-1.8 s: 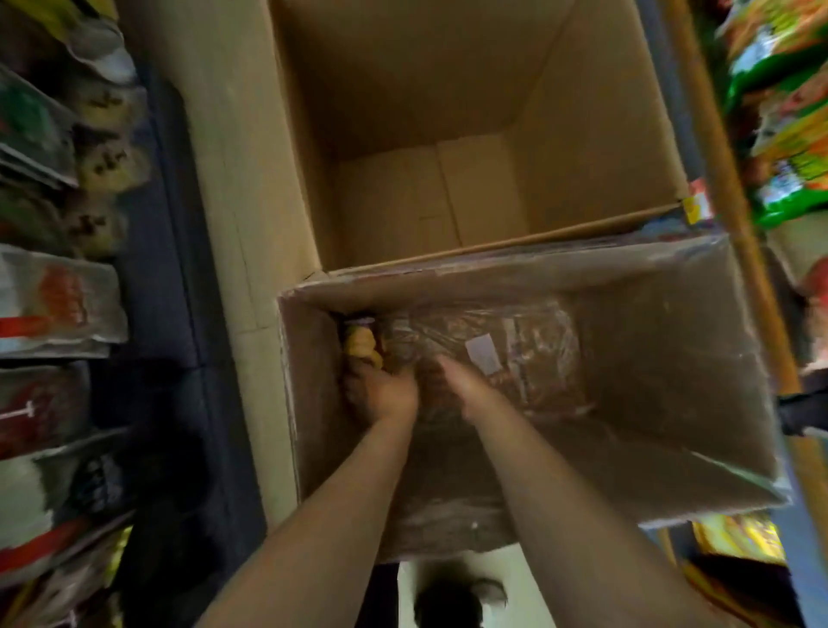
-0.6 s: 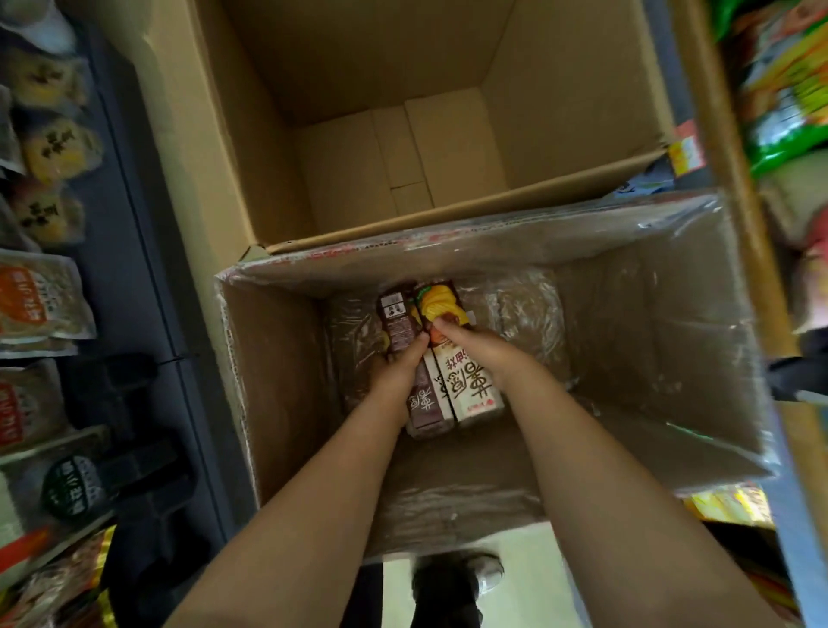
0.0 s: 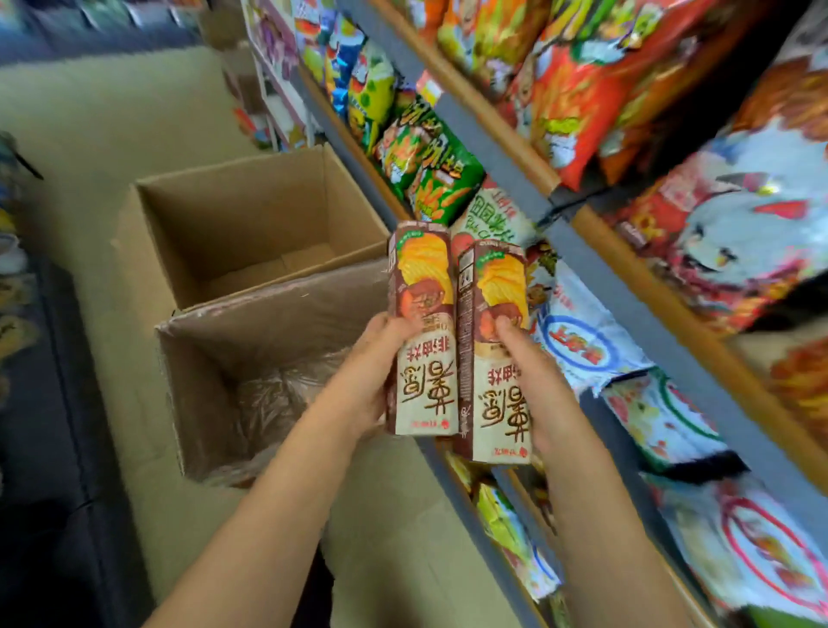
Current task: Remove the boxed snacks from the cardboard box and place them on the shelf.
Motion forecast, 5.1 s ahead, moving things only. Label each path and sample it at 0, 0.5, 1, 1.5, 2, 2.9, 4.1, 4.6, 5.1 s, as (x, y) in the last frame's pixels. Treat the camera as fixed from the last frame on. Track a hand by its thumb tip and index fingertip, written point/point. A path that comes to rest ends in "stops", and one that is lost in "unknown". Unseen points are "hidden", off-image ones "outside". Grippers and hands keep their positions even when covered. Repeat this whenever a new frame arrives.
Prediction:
brown and white chip box: (423, 329) outside hidden hidden hidden hidden hidden hidden hidden
brown and white chip box: (497, 352) outside hidden hidden hidden hidden hidden hidden hidden

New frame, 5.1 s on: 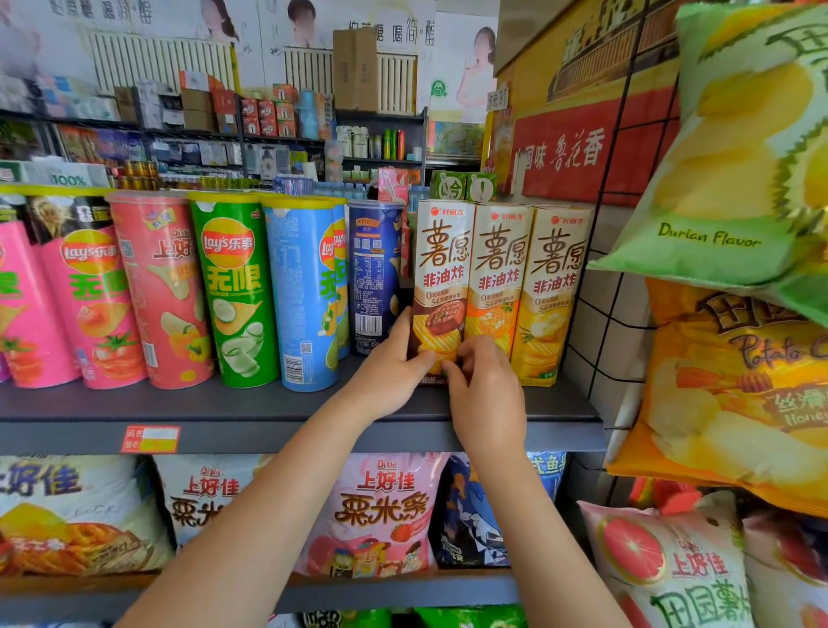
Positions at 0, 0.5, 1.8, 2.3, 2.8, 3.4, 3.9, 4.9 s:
dark blue chip can: (374, 276) (374, 276) (354, 306) (365, 299) (366, 293) (361, 286) stops
left hand: (438, 347)/(424, 299) (314, 318)/(291, 269) (315, 347)/(278, 286) (295, 362)/(238, 290) (296, 363)/(236, 294) (244, 372)/(247, 319) (167, 360)/(149, 312) (143, 371)/(124, 310)
right hand: (447, 360)/(459, 357) (375, 290)/(370, 270) (366, 211)/(364, 195) (342, 363)/(406, 289) (345, 366)/(393, 316) (298, 362)/(310, 371) (250, 378)/(256, 370) (145, 401)/(161, 361)

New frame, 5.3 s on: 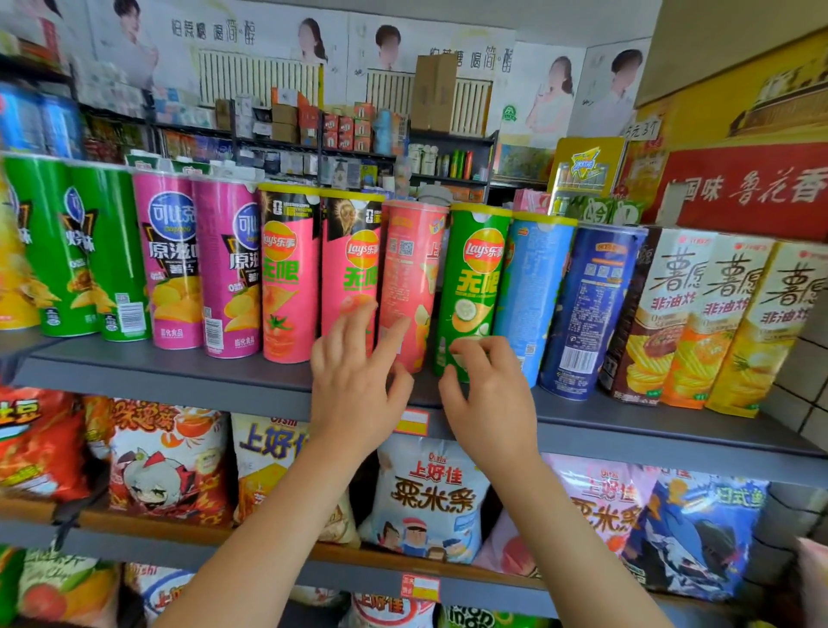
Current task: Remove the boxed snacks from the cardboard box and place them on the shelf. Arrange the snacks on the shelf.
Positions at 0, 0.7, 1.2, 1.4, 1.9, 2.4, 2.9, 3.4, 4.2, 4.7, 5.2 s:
left hand: (395, 367)/(398, 323) (516, 399)/(523, 357) (541, 394)/(528, 358) (611, 383)/(609, 343) (682, 363)/(761, 251) (681, 368)/(746, 250) (685, 365)/(754, 243) (683, 364)/(756, 245) (681, 364)/(748, 246) (639, 459)/(621, 490) (579, 527)/(521, 474)
right hand: (451, 365)/(452, 348) (575, 381)/(573, 361) (585, 388)/(588, 354) (687, 387)/(702, 351) (741, 376)/(809, 353) (734, 382)/(789, 356) (730, 384)/(787, 357) (732, 384)/(787, 357) (734, 385)/(791, 354) (676, 494)/(655, 487) (596, 528)/(613, 490)

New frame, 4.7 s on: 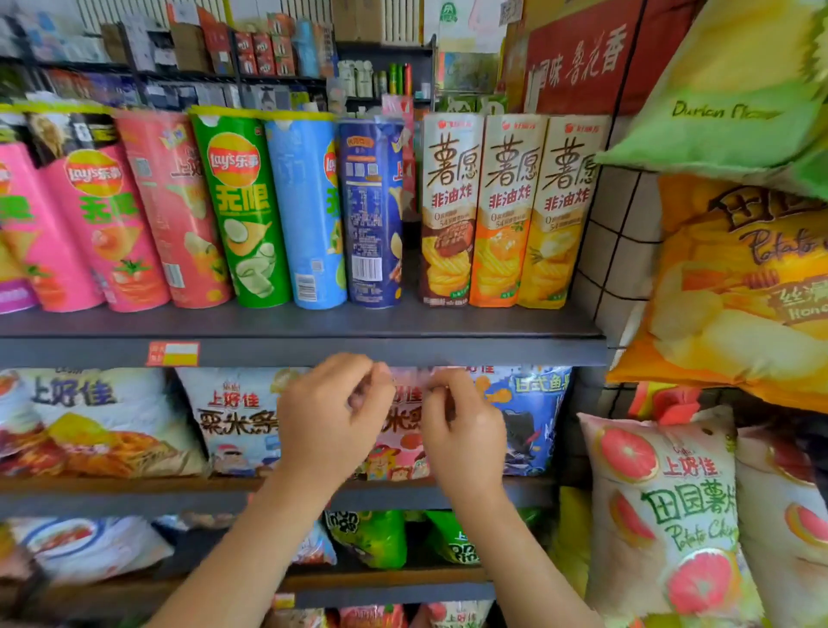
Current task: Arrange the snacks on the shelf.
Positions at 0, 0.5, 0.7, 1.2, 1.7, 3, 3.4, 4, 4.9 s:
white and yellow cheese stick bag: (110, 422) (110, 422) (110, 422) (110, 422) (110, 422) (116, 413) (120, 416) (135, 415) (135, 415)
left hand: (379, 361)/(371, 393) (375, 432)/(341, 392) (371, 426)/(346, 398) (292, 444)/(302, 445) (122, 419)/(86, 375) (101, 430)/(73, 395) (108, 424)/(81, 395) outside outside
right hand: (438, 390)/(429, 386) (390, 431)/(429, 395) (396, 428)/(439, 386) (370, 462)/(377, 450) (204, 446)/(211, 383) (105, 420)/(141, 402) (121, 455)/(154, 428) outside outside

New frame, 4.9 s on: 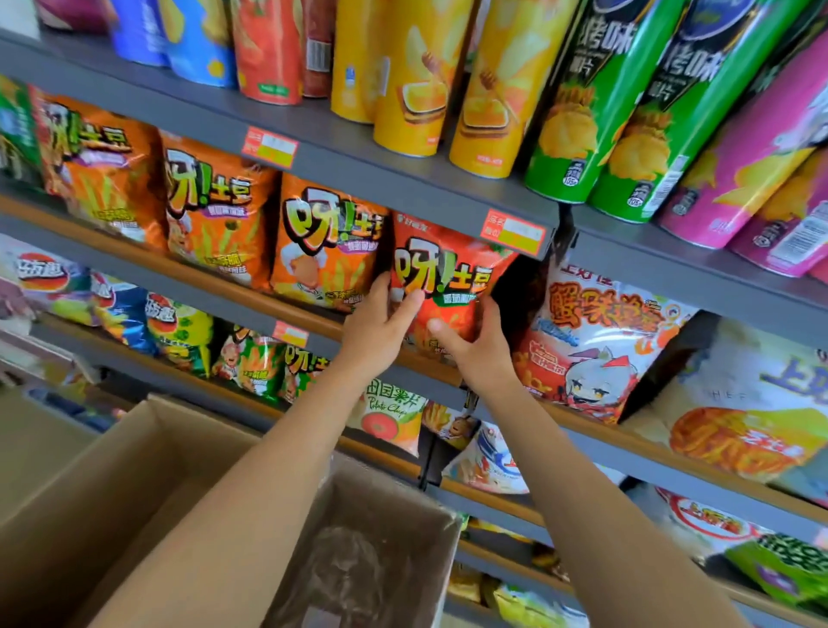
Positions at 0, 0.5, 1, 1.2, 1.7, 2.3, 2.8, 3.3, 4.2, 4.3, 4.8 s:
red potato stick bag: (442, 285) (440, 295) (440, 295) (440, 295) (440, 289) (450, 293) (449, 294) (461, 304) stops
left hand: (421, 288)/(410, 273) (381, 327)/(380, 310) (397, 373)/(406, 383) (401, 355)/(390, 330) (426, 271)/(417, 257) (450, 296)/(433, 262) (405, 277)/(413, 274) (319, 239)/(300, 214) (314, 228)/(310, 227) (297, 242)/(300, 233) (204, 189)/(206, 200)
right hand: (428, 316)/(473, 291) (462, 397)/(453, 380) (471, 453)/(446, 464) (456, 385)/(472, 375) (437, 285)/(476, 285) (463, 285)/(474, 287) (478, 312)/(498, 308) (323, 245)/(383, 257) (362, 254)/(371, 263) (350, 275)/(367, 259) (211, 189)/(279, 210)

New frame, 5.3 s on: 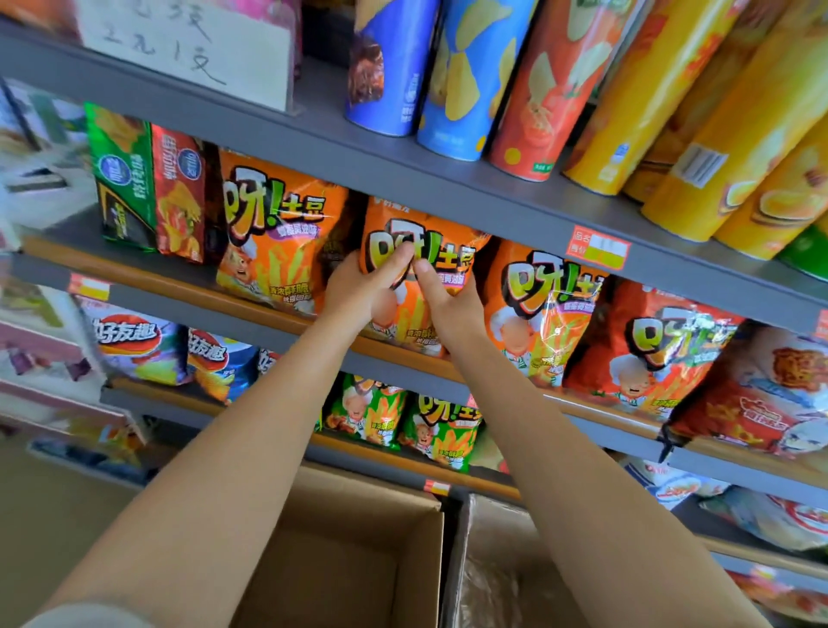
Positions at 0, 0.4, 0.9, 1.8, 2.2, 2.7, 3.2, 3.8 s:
orange potato stick bag: (417, 274) (414, 279) (417, 293) stops
slim yellow chip can: (647, 93) (647, 93) (647, 93) (647, 93) (647, 93) (647, 93) (671, 57) (694, 31)
left hand: (407, 243)/(395, 248) (395, 253)/(372, 264) (305, 309)/(299, 307) (265, 211)/(258, 214) (236, 236)/(225, 230) (461, 113)/(472, 21) (560, 146)/(601, 61) (570, 141)/(607, 59)
right hand: (417, 255)/(457, 259) (430, 284)/(454, 286) (380, 362)/(371, 349) (293, 226)/(323, 227) (302, 262)/(332, 230) (561, 126)/(591, 81) (587, 162)/(624, 99) (650, 161)/(659, 122)

